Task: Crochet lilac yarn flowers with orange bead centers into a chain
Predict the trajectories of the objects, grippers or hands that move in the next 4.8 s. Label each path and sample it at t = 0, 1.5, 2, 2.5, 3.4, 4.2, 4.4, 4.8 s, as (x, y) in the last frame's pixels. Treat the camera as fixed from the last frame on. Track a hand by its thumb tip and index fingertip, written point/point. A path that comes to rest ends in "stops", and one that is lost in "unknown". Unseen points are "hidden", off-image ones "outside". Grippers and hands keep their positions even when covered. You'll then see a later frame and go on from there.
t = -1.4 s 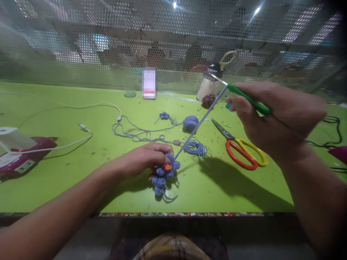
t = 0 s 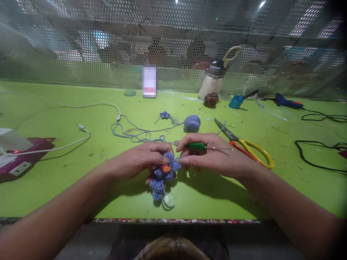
green-handled crochet hook: (196, 147) (198, 148) (206, 144) (199, 151) (197, 149) (209, 146) (226, 133) (194, 157)
lilac crochet flower with orange center: (167, 168) (169, 152) (169, 152) (175, 156) hidden (172, 147) (167, 149) (170, 156)
left hand: (169, 163)/(171, 166) (169, 148)/(172, 149) (171, 149)/(173, 149) (175, 155)/(178, 153) unknown
right hand: (180, 160)/(179, 155) (178, 157)/(181, 151) (184, 147)/(187, 143) (179, 166)/(185, 155) (183, 154)/(184, 150) (192, 154)/(196, 153) (201, 134)/(203, 138) (179, 168)/(172, 159)

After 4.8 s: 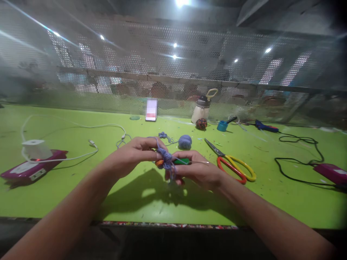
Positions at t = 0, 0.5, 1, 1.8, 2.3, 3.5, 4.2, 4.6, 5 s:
green-handled crochet hook: (182, 161) (189, 162) (200, 148) (203, 146) (209, 136) (205, 154) (205, 163) (204, 169) (199, 176)
right hand: (171, 168)/(166, 163) (174, 169)/(175, 170) (184, 145)/(187, 150) (190, 144)/(195, 148) (202, 137)/(196, 124) (197, 146)/(190, 150) (192, 157)/(185, 161) (186, 161)/(182, 168) (182, 166)/(177, 170)

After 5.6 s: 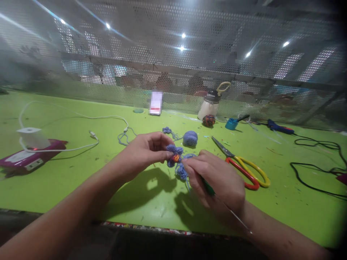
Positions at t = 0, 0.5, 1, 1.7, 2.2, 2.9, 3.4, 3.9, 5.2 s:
green-handled crochet hook: (207, 186) (210, 183) (207, 189) (185, 168) (221, 167) (214, 160) (209, 164) (209, 164) (211, 168)
lilac crochet flower with orange center: (174, 156) (172, 156) (169, 155) (167, 152) (171, 155) (171, 170) (168, 173) (167, 177) (171, 181)
left hand: (177, 156)/(174, 148) (175, 154)/(175, 150) (173, 153)/(174, 149) (170, 151)/(171, 147) (173, 153)/(173, 150) (172, 166)/(181, 161) (169, 169)/(181, 164) (168, 173)/(181, 165) (175, 183)/(181, 178)
right hand: (189, 169)/(181, 169) (188, 169)/(183, 170) (183, 173)/(181, 175) (183, 178)/(178, 175) (200, 157)/(194, 160) (210, 148)/(205, 158) (210, 150)/(205, 161) (210, 151)/(204, 163) (211, 160)/(203, 171)

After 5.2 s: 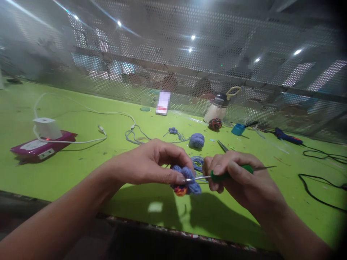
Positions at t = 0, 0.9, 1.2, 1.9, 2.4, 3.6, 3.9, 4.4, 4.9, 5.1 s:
green-handled crochet hook: (228, 173) (235, 171) (233, 171) (223, 171) (229, 178) (178, 216) (176, 213) (178, 205) (178, 190) (179, 196)
lilac crochet flower with orange center: (185, 182) (186, 180) (185, 182) (187, 183) (193, 172) (179, 183) (183, 182) (179, 176) (172, 162) (174, 167)
left hand: (189, 184)/(195, 180) (189, 181)/(193, 182) (187, 180)/(193, 183) (186, 184)/(205, 172) (195, 171)/(195, 161) (193, 175)/(191, 186) (197, 178)/(191, 188) (192, 174)/(184, 184) (185, 153)/(180, 162) (187, 158)/(182, 167)
right hand: (228, 165)/(219, 175) (232, 159)/(224, 171) (229, 158)/(220, 171) (224, 166)/(215, 173) (214, 171)/(202, 162) (205, 164)/(208, 166) (197, 162)/(196, 164) (196, 177)/(193, 181) (213, 169)/(211, 174) (206, 167)/(205, 171)

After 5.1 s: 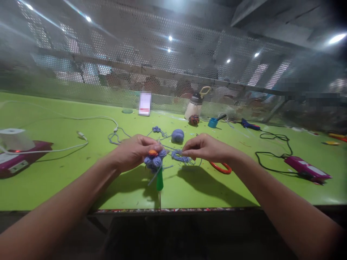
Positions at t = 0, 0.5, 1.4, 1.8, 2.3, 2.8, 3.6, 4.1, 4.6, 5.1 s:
green-handled crochet hook: (159, 179) (162, 175) (163, 168) (165, 165) (166, 170) (167, 178) (180, 162) (186, 164) (188, 163) (181, 161)
lilac crochet flower with orange center: (155, 157) (157, 160) (156, 155) (157, 153) (157, 155) (158, 160) (160, 159) (157, 165) (158, 169) (157, 163)
left hand: (164, 149)/(161, 157) (166, 151)/(158, 162) (164, 145)/(163, 154) (165, 142)/(162, 152) (163, 146)/(166, 151) (166, 151)/(161, 163) (162, 162)/(172, 153) (158, 167)/(175, 158) (158, 170)/(177, 161) (156, 162)/(170, 157)
right hand: (182, 155)/(183, 159) (175, 151)/(176, 156) (198, 130)/(191, 120) (175, 157)/(168, 159) (165, 164)/(170, 174) (165, 177)/(173, 177) (183, 167)/(173, 164) (191, 167)/(182, 165) (202, 168)/(188, 163) (197, 158)/(182, 165)

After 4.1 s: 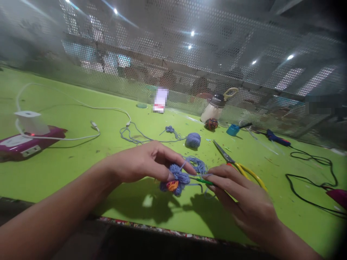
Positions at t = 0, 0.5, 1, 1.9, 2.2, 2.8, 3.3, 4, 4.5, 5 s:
green-handled crochet hook: (210, 184) (212, 183) (205, 180) (216, 161) (216, 165) (215, 178) stops
lilac crochet flower with orange center: (175, 181) (175, 185) (173, 175) (167, 142) (164, 138) (166, 140) (166, 138) (170, 153) (169, 151) (167, 145)
plain lilac crochet flower: hidden hidden (190, 176) (180, 133) (175, 129) (178, 130) (170, 123) (178, 138) (177, 138) (174, 132)
left hand: (175, 184)/(197, 175) (174, 187)/(200, 180) (171, 173)/(189, 170) (163, 143)/(173, 136) (159, 138)/(169, 130) (163, 141)/(173, 131) (170, 136)/(172, 129) (177, 154)/(182, 148) (172, 150)/(179, 142) (170, 144)/(176, 137)
right hand: (213, 186)/(202, 182) (228, 191)/(210, 182) (225, 180)/(203, 182) (209, 163)/(203, 165) (204, 165)/(203, 169) (177, 150)/(180, 156) (203, 141)/(209, 147) (196, 156)/(192, 148) (208, 133)/(202, 135) (211, 132)/(209, 143)

